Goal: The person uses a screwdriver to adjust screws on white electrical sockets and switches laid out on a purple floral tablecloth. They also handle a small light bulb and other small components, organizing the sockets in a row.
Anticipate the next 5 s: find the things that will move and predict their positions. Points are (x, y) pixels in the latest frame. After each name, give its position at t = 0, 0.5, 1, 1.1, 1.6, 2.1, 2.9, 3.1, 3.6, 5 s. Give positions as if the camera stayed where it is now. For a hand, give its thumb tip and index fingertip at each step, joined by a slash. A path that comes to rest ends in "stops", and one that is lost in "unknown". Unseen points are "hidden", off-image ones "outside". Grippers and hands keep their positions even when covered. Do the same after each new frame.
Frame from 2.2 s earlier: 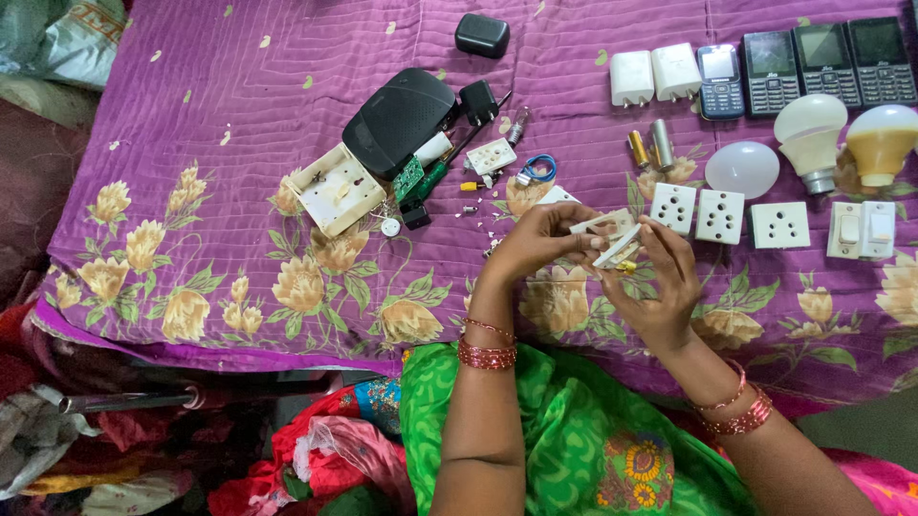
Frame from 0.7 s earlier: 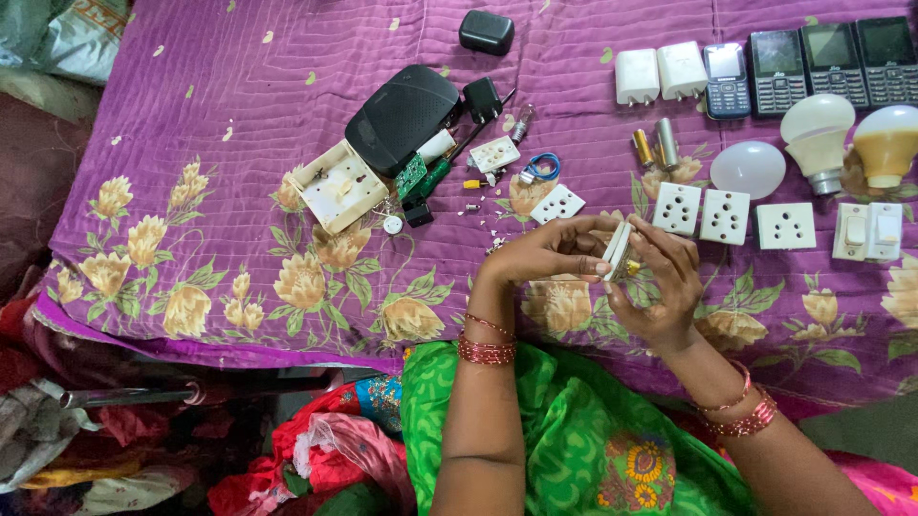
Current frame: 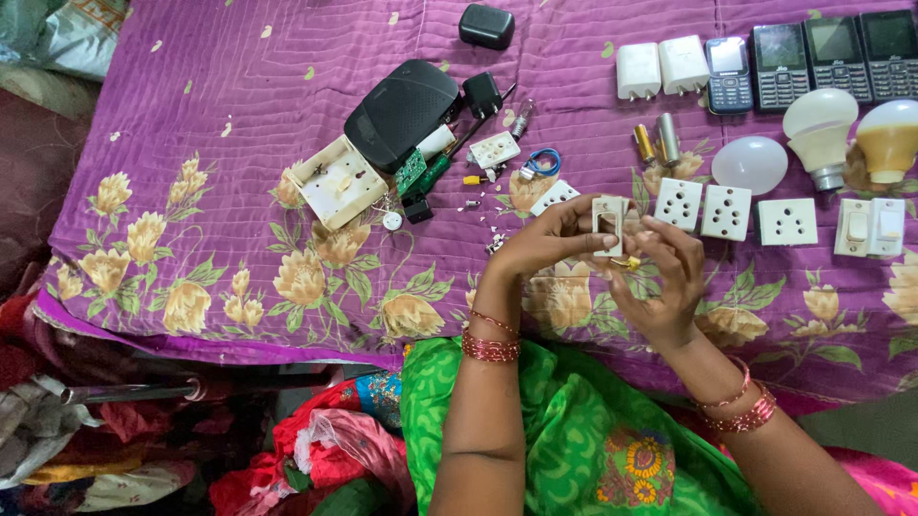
white switch frame plate: (608, 226) (612, 228) (611, 227) (610, 228) (614, 233) (622, 237) (626, 234) (626, 235) (623, 242) (581, 93)
white switch frame plate: hidden hidden hidden hidden hidden (606, 231) (610, 230) (614, 234) (609, 238) (531, 179)
left hand: (610, 242)/(626, 206) (616, 238)/(634, 190) (618, 234)/(629, 193) (617, 234)/(630, 195) (608, 237)/(624, 196) (598, 225)/(619, 194) (605, 256)/(623, 220) (611, 255)/(628, 228) (607, 258)/(630, 218) (531, 184)/(517, 137)
right hand: (613, 268)/(641, 235) (615, 260)/(629, 250) (621, 258)/(631, 249) (621, 258)/(630, 250) (610, 264)/(631, 248) (618, 259)/(622, 250) (609, 266)/(646, 233) (610, 269)/(636, 238) (607, 268)/(647, 243) (570, 120)/(558, 51)

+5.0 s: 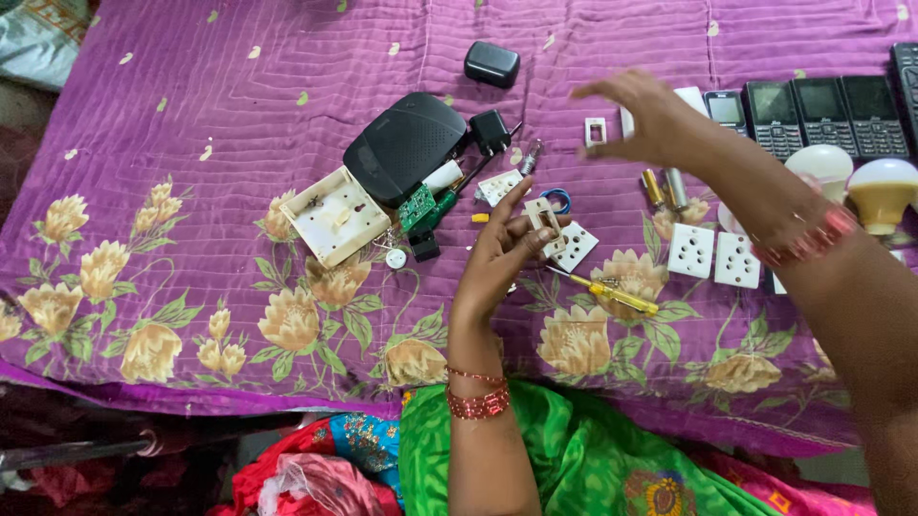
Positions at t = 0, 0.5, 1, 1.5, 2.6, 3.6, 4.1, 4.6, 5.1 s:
white switch frame plate: (545, 226) (555, 241) (456, 232) (503, 236) (503, 236) (503, 236) (503, 236) (504, 244) (579, 206)
yellow tester screwdriver: (608, 292) (608, 292) (576, 289) (574, 290) (567, 278) (569, 275) (592, 281) (607, 287) (607, 287)
white five-pin socket: (501, 186) (501, 186) (501, 186) (501, 186) (501, 186) (446, 168) (379, 183) (401, 180) (412, 177)
left hand: (548, 233)/(529, 181) (554, 249)/(535, 180) (472, 240)/(445, 203) (476, 235)/(457, 205) (471, 203)/(452, 177) (439, 191)/(435, 188) (385, 202)/(377, 195) (397, 196)/(385, 184) (411, 190)/(395, 178)
right hand: (583, 167)/(570, 97) (572, 271)/(546, 211) (554, 320)/(552, 294) (569, 307)/(564, 300) (576, 308)/(573, 301) (578, 303)/(578, 297) (567, 314)/(565, 306) (517, 252)/(512, 241) (583, 198)/(580, 197)

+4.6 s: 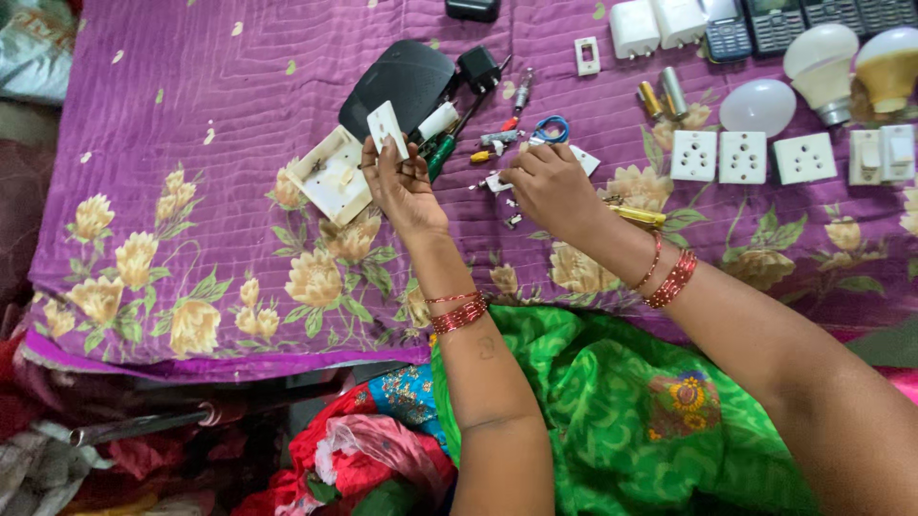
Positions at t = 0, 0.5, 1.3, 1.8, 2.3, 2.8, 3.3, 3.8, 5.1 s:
white switch frame plate: (499, 181) (570, 131) (588, 99) (581, 101) (583, 104) (583, 104) (593, 101) (595, 81) (587, 83)
white five-pin socket: (387, 130) (398, 124) (406, 114) (407, 115) (410, 112) (414, 110) (414, 109) (416, 109) (412, 117)
white five-pin socket: (582, 161) (582, 161) (582, 161) (582, 161) (582, 161) (582, 161) (582, 161) (582, 161) (529, 190)
left hand: (385, 145)/(372, 138) (398, 137)/(382, 130) (404, 127)/(388, 122) (406, 129)/(390, 122) (411, 125)/(392, 119) (415, 123)/(396, 118) stops
right hand: (512, 187)/(507, 177) (573, 121)/(570, 120) (605, 117)/(582, 87) (590, 120)/(595, 96) (578, 85)/(566, 49) (593, 72)/(577, 46) (594, 121)/(578, 98) (603, 101)/(590, 81) (526, 215)/(529, 178)

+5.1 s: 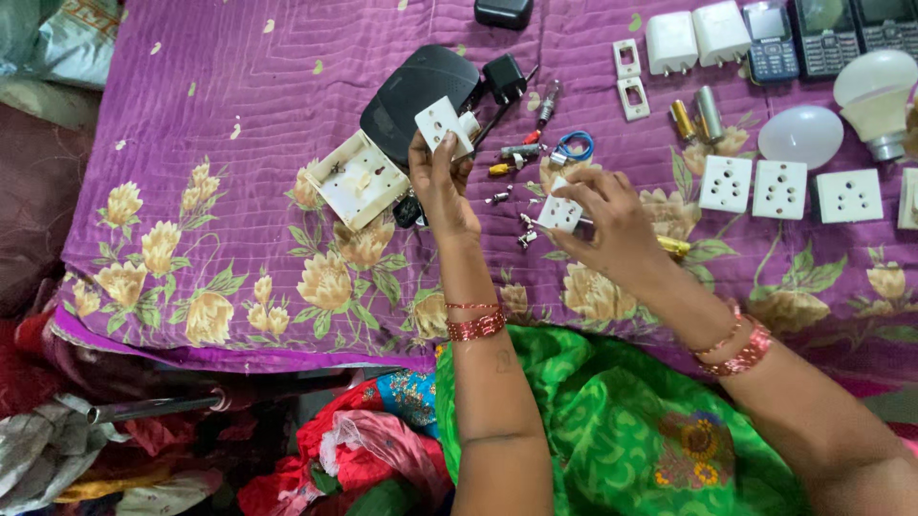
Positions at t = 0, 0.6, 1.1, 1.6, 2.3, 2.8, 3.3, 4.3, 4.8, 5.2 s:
yellow tester screwdriver: (667, 244) (620, 226) (616, 233) (605, 226) (449, 141) (635, 214) (624, 211) (619, 210) stops
white five-pin socket: (443, 128) (469, 127) (506, 129) (474, 179) (431, 171) (523, 155) (563, 169) (569, 175) stops
white five-pin socket: (561, 209) (477, 208) stops
coiled blue wire: (574, 146) (574, 146) (574, 146) (574, 146) (476, 122) (492, 127) stops
left hand: (447, 136)/(432, 123) (476, 140)/(455, 120) (507, 154)/(497, 120) (480, 186)/(463, 169) (433, 182)/(417, 165) (521, 178)/(513, 142) (554, 187)/(549, 153) (561, 191)/(550, 151) stops
right hand: (556, 235)/(562, 196) (595, 256)/(597, 235) (624, 251)/(617, 234) (607, 236)/(608, 213) (457, 163)/(463, 147) (627, 218)/(634, 203) (613, 219)/(618, 197) (614, 221)/(611, 200) (612, 224)/(611, 202) (607, 224)/(605, 204)

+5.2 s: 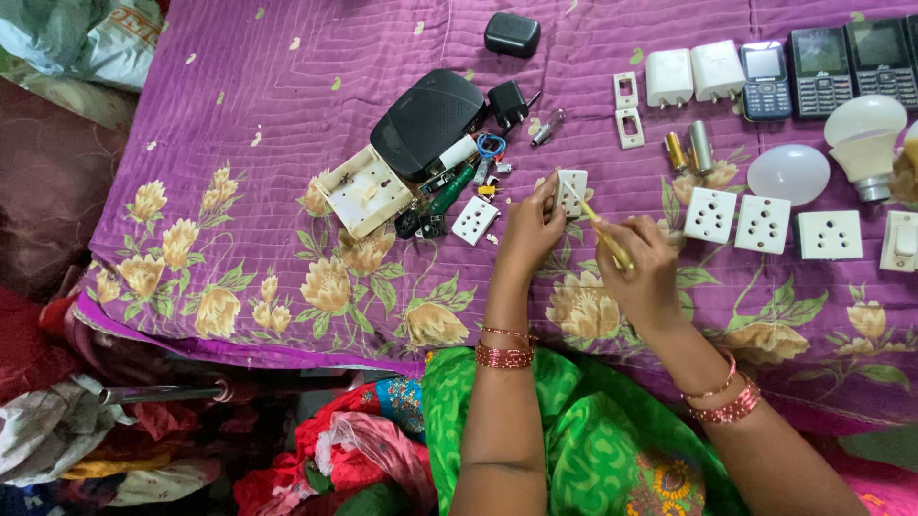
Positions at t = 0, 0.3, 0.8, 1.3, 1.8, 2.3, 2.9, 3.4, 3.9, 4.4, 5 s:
yellow tester screwdriver: (601, 229) (620, 226) (610, 230) (610, 231) (614, 229) (612, 229) stops
right hand: (598, 240)/(596, 221) (618, 234)/(620, 213) (610, 239)/(612, 219) (608, 238)/(609, 217) (612, 237)/(612, 216) (610, 238)/(611, 216) (608, 239)/(612, 221) stops

